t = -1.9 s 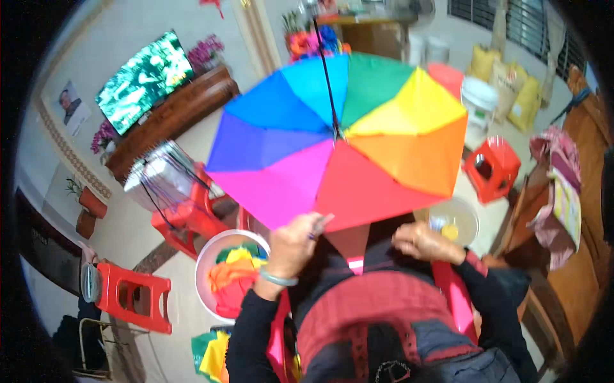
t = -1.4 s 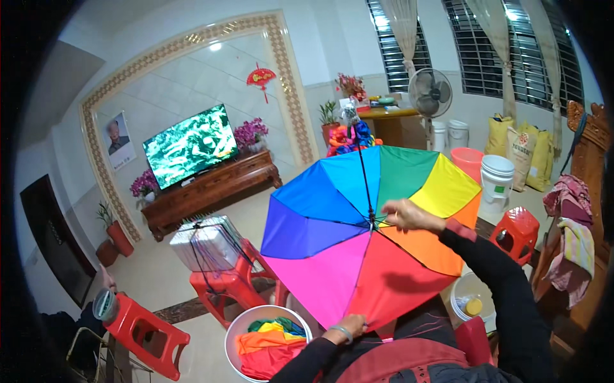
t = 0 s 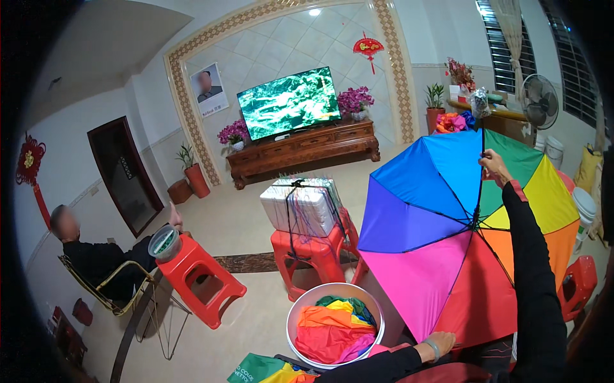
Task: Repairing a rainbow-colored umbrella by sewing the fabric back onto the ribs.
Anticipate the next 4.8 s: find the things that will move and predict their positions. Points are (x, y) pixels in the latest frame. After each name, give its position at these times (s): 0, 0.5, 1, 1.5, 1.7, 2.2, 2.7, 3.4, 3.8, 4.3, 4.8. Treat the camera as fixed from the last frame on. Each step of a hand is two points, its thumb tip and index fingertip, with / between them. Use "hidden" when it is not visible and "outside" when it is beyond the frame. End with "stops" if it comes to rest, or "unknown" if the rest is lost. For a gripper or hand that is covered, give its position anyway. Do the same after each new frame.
rainbow umbrella: (474, 227) (483, 220) (525, 119) (538, 99) (531, 106) (538, 124) (532, 129) (502, 205) (471, 216) (425, 225) (332, 272)
blue-handled thread snips: hidden hidden (483, 267) (504, 272) (502, 284) hidden hidden hidden hidden hidden hidden
left hand: (451, 341)/(447, 340) (452, 347)/(452, 343) (494, 276)/(499, 278) (514, 277)/(519, 285) (516, 296)/(516, 297) (455, 324)/(458, 306) (455, 265)/(425, 231) (453, 251)/(436, 232) (460, 241)/(455, 241) (442, 236)/(432, 243) (316, 277)/(297, 269)
right hand: (478, 160)/(480, 152) (499, 164)/(495, 165) (541, 148)/(535, 137) (544, 176)/(540, 162) (541, 166)/(542, 145) (552, 118)/(544, 113) (521, 130)/(512, 132) (483, 247)/(475, 252) (487, 275)/(483, 273) (433, 270)/(428, 281) (464, 260)/(462, 264)

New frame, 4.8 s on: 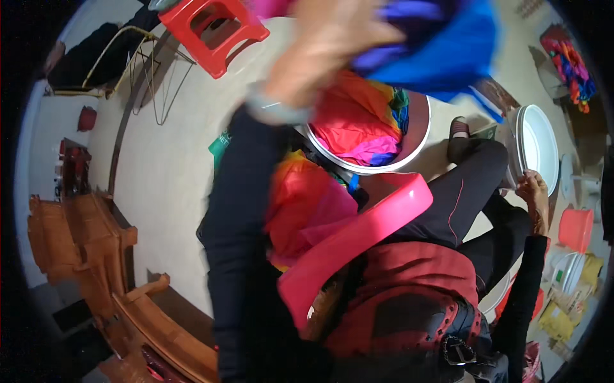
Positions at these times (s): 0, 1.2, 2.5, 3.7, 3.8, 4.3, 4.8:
rainbow umbrella: (417, 43) (266, 203) (269, 170) stops
rainbow umbrella: (357, 123) (357, 123) (332, 126) (340, 125) (338, 120) (400, 86) (525, 98)
left hand: (398, 33)/(371, 7) (260, 210)/(258, 209) (375, 134)/(369, 133) (376, 145)/(375, 143) (375, 145)/(371, 141) (398, 64)/(386, 49) (479, 26)/(481, 26)
right hand: (529, 171)/(523, 171) (499, 190)/(496, 191) (526, 216)/(523, 219) (522, 217)/(520, 218) (521, 215)/(520, 217) (519, 207)/(518, 210) (550, 164)/(554, 149)

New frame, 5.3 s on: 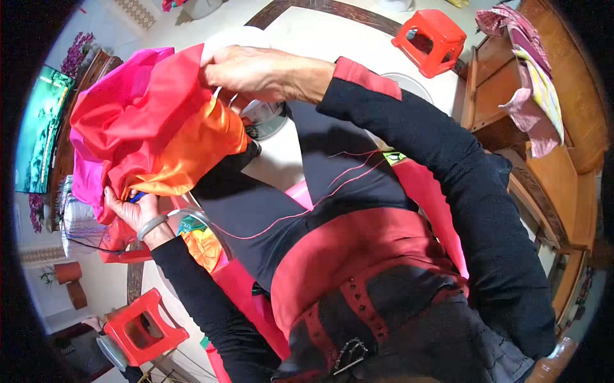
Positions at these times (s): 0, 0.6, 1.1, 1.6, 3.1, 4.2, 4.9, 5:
rainbow umbrella: (158, 124) (150, 127) (197, 129) (193, 138) (192, 42) (188, 44) (217, 47) (213, 47)
blue-handled thread snips: (134, 196) hidden hidden hidden (162, 174) (179, 176) (213, 191) (216, 192)
needle with red thread: (341, 177) (270, 241) hidden hidden (283, 224) (286, 225) (292, 220) (292, 219)
left hand: (104, 187)/(110, 177) (123, 190)/(129, 168) (125, 186)/(131, 166) (126, 180)/(131, 163) (173, 154)/(187, 148) (203, 149)/(189, 133) (176, 156)/(201, 134) (182, 152)/(207, 131)
right hand: (196, 89)/(184, 97) (234, 148)/(231, 143) (304, 96)/(279, 74) (266, 113)/(247, 84) (183, 101)/(173, 108) (189, 107)/(177, 121) (191, 102)/(178, 126) (197, 96)/(184, 120)

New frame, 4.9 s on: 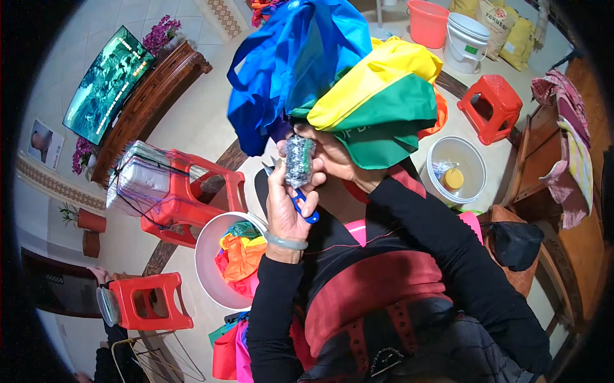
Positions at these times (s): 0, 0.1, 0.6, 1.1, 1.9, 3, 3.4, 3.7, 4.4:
rainbow umbrella: (331, 86) (327, 85) (278, 99) (270, 75) hidden hidden outside outside (331, 43)
blue-handled thread snips: (299, 201) (301, 202) (287, 187) (272, 170) hidden hidden hidden hidden hidden
left hand: (277, 162)/(302, 153) (283, 161)/(308, 152) (312, 165)/(304, 160) (287, 151)/(304, 153) (342, 193)/(328, 155) (366, 223)/(355, 193) (382, 246)/(374, 210) (401, 255)/(398, 213) (349, 213)/(350, 197)
right hand: (300, 124)/(281, 138) (304, 120)/(286, 135) (306, 130)/(295, 137) (296, 122)/(286, 129) outside outside outside outside outside

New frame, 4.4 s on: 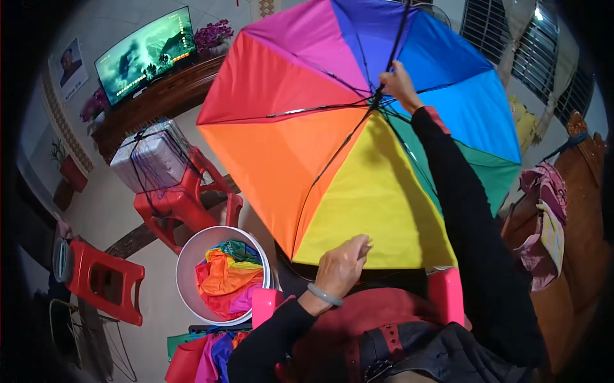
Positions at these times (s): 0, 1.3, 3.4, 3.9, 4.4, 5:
rainbow umbrella: (374, 110) (364, 150) (374, 151) (378, 151) (375, 156) (359, 164)
needle with red thread: hidden (395, 265) hidden (416, 261) (355, 261) (409, 260)
left hand: (362, 250)/(366, 237) (309, 202)/(314, 202) (312, 205)/(315, 205) (313, 207)/(314, 205) (315, 212)/(316, 209) (318, 213)/(320, 210)
right hand: (381, 71)/(383, 66) (415, 251)/(413, 246) unknown

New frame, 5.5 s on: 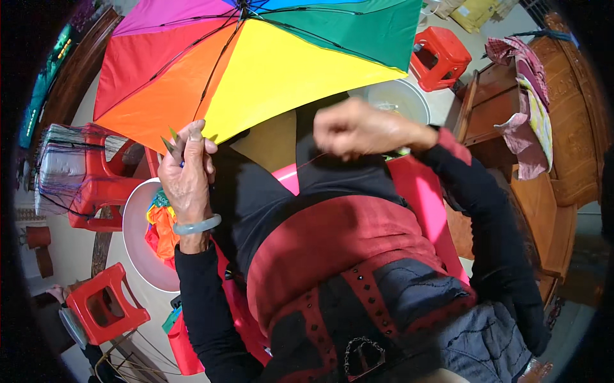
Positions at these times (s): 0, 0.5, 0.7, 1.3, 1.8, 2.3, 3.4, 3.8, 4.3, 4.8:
rainbow umbrella: (244, 29) (258, 4) (251, 8) (242, 14) (236, 29) (232, 50) (234, 47) (233, 46) (232, 46) (236, 42)
blue-handled thread snips: (175, 148) (147, 148) (169, 140) (222, 124) (248, 119) (240, 125) (224, 129) (221, 131) (219, 132) (223, 141)
needle with red thread: (312, 161) (348, 146) (339, 148) (338, 154) hidden hidden (276, 100) (274, 102) stops
left hand: (194, 129)/(201, 122) (169, 125)/(179, 119) (176, 111)/(177, 114) (240, 102)/(230, 105) (250, 125)/(243, 127) (253, 126)/(250, 133) (238, 127)/(241, 133) (238, 126)/(242, 131) (233, 127)/(238, 131) (230, 129)/(235, 133)
right hand: (336, 140)/(337, 141) (496, 28)/(492, 29) (439, 33)/(438, 32) (384, 65)/(387, 65) (399, 69)/(402, 68) (265, 91)/(268, 90) (252, 124)/(253, 123) (248, 130)/(251, 129) (251, 123)/(254, 123) (256, 130)/(259, 131)

